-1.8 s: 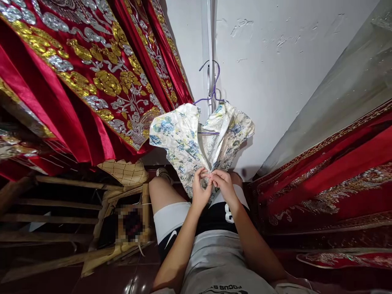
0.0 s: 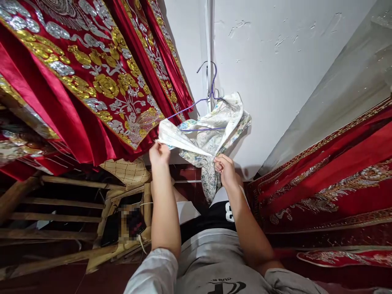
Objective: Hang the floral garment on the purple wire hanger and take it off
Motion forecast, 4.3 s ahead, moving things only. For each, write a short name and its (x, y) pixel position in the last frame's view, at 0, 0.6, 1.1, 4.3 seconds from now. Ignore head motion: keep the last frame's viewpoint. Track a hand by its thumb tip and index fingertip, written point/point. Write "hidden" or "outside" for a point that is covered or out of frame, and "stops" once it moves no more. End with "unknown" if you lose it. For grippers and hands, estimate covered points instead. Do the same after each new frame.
white floral garment: (207, 147) (214, 189) (213, 167) (197, 153)
left hand: (157, 131)/(165, 137) (215, 165)/(218, 168) (199, 184)/(194, 187) (194, 167)/(197, 165)
right hand: (216, 158)/(220, 164) (217, 151)/(205, 162) (220, 135)/(217, 128) (208, 175)/(216, 182)

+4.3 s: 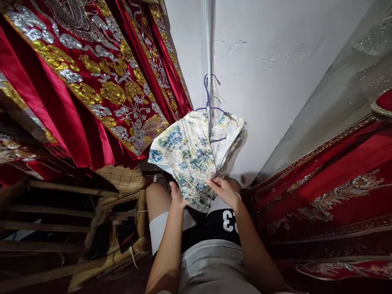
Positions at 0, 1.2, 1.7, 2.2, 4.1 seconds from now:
white floral garment: (196, 159) (192, 161) (206, 155) (210, 153) (216, 185)
left hand: (193, 174)/(196, 172) (165, 184)/(157, 181) (208, 189)/(209, 190) (220, 182)/(223, 177) (209, 157)/(205, 138)
right hand: (207, 182)/(214, 189) (207, 185)/(210, 194) (205, 176)/(206, 183) (215, 128)/(213, 134) (209, 153)/(205, 162)

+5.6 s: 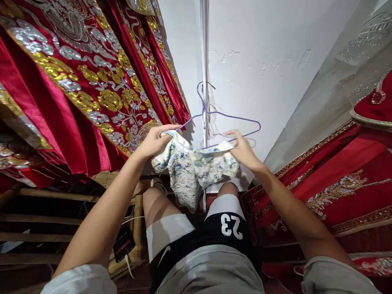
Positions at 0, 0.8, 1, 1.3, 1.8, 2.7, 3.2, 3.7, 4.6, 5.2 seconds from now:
white floral garment: (195, 167) (209, 158) (205, 160) (204, 158) (172, 200) (200, 159) (198, 165) (198, 162) (206, 155) (203, 159)
purple wire hanger: (208, 127) (208, 127) (199, 118) (194, 115) (143, 163) (221, 124) (197, 126) stops
left hand: (174, 137)/(181, 129) (176, 116)/(171, 119) (173, 121)/(163, 126) (166, 124)/(157, 124) (170, 140)/(168, 140) unknown

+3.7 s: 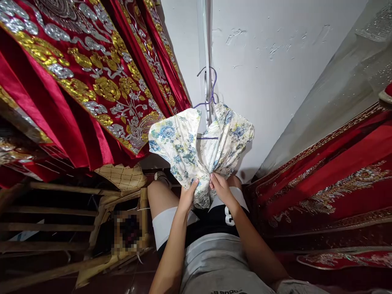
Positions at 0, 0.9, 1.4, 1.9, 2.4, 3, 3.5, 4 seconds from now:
white floral garment: (201, 155) (210, 148) (207, 152) (208, 158) (219, 186) (209, 176) (208, 169) (210, 167)
left hand: (198, 179)/(194, 172) (217, 187)/(221, 188) (197, 113)/(199, 118) (174, 160)/(175, 159) (226, 177)/(230, 177) (197, 176)/(186, 182) (168, 168)/(168, 171) (175, 146)/(172, 148)
right hand: (211, 175)/(212, 186) (219, 109)/(219, 120) (213, 137)/(217, 147) (214, 172)/(217, 180) (218, 152)/(209, 155) (224, 147)/(214, 143) (233, 143)/(231, 144) (239, 144)/(239, 147)

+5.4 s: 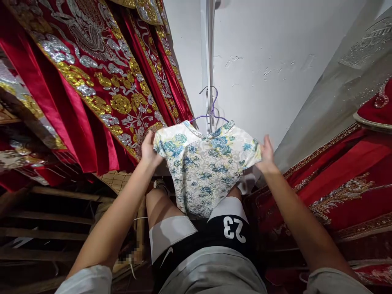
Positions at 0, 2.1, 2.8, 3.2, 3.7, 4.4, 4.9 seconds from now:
white floral garment: (205, 163) (197, 167) (206, 158) (207, 162) (199, 156) (201, 157) (217, 170)
purple wire hanger: (208, 119) (197, 123) stops
left hand: (155, 122)/(172, 130) (189, 186)/(189, 182) (210, 192)/(212, 197) (203, 168)/(205, 162) (188, 117)/(190, 124) (143, 131)/(150, 135) (200, 166)/(199, 171)
right hand: (260, 132)/(240, 138) (204, 185)/(207, 200) (211, 147)/(210, 154) (208, 128)/(209, 139) (210, 149)/(211, 158) (211, 163)/(214, 172) (216, 175)/(215, 183)

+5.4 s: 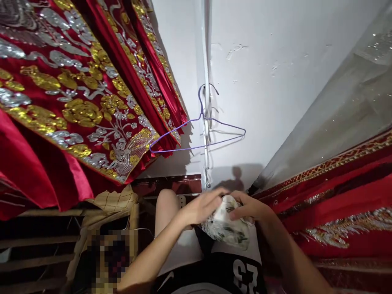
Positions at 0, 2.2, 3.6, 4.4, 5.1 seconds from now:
white floral garment: (228, 222) (216, 171) (200, 170) (195, 174) (192, 174)
purple wire hanger: (199, 133) (204, 124) (227, 124) (204, 135) (204, 135)
left hand: (224, 200)/(229, 203) (170, 134)/(172, 138) (160, 178)/(180, 173) (198, 203)/(193, 190) (181, 195)/(165, 188)
right hand: (229, 220)/(229, 218) (284, 136)/(256, 131) (248, 158)/(262, 131) (204, 201)/(209, 209) (209, 199)/(209, 212)

